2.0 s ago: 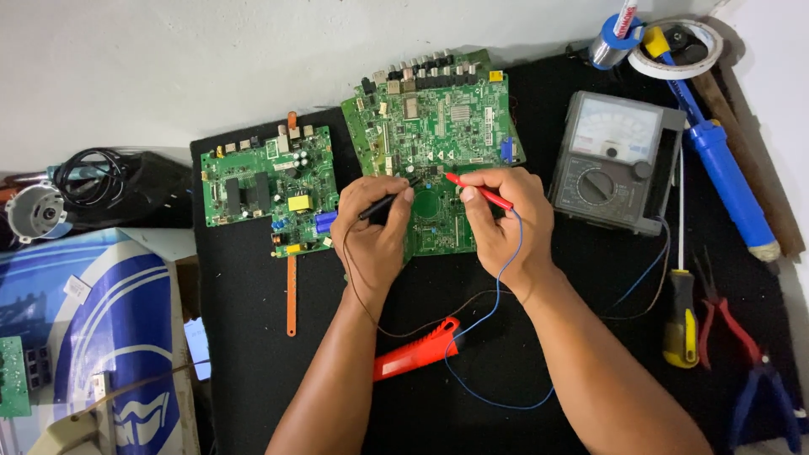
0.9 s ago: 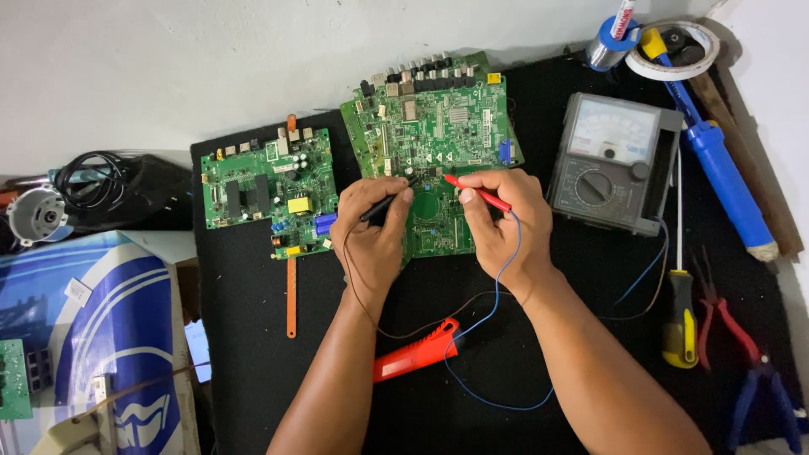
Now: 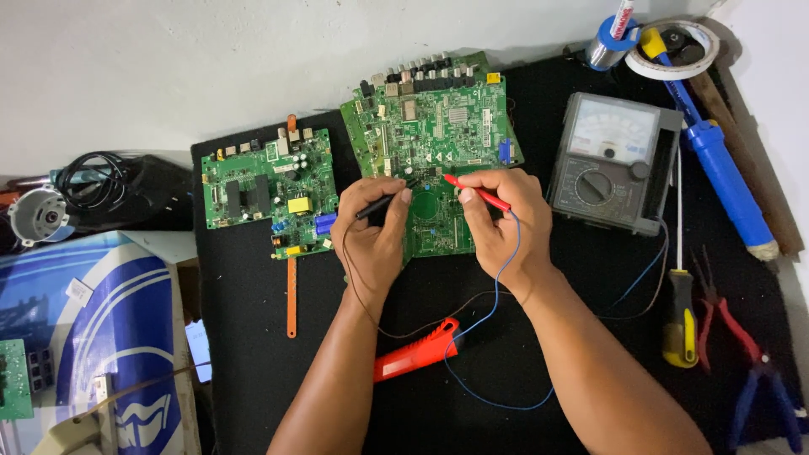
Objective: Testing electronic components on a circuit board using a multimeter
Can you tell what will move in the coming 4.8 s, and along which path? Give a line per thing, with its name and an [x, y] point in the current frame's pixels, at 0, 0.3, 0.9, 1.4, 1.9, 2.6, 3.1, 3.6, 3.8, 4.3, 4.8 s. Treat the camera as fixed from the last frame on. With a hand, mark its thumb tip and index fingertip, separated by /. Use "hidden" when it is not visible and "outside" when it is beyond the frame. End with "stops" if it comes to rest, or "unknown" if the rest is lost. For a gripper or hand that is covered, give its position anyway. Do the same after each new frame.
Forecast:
left hand: [401, 190]/[393, 189] [400, 190]/[394, 185] [406, 189]/[398, 185] [407, 189]/[397, 183] [407, 187]/[398, 182] [393, 181]/[390, 177] [407, 181]/[404, 171] [415, 185]/[410, 182] [408, 180]/[406, 173] stops
right hand: [468, 186]/[462, 182] [468, 185]/[463, 180] [468, 183]/[462, 181] [469, 184]/[463, 180] [467, 187]/[464, 181] [459, 168]/[456, 165] [476, 181]/[470, 175] [475, 186]/[470, 182] [474, 182]/[466, 177] stops

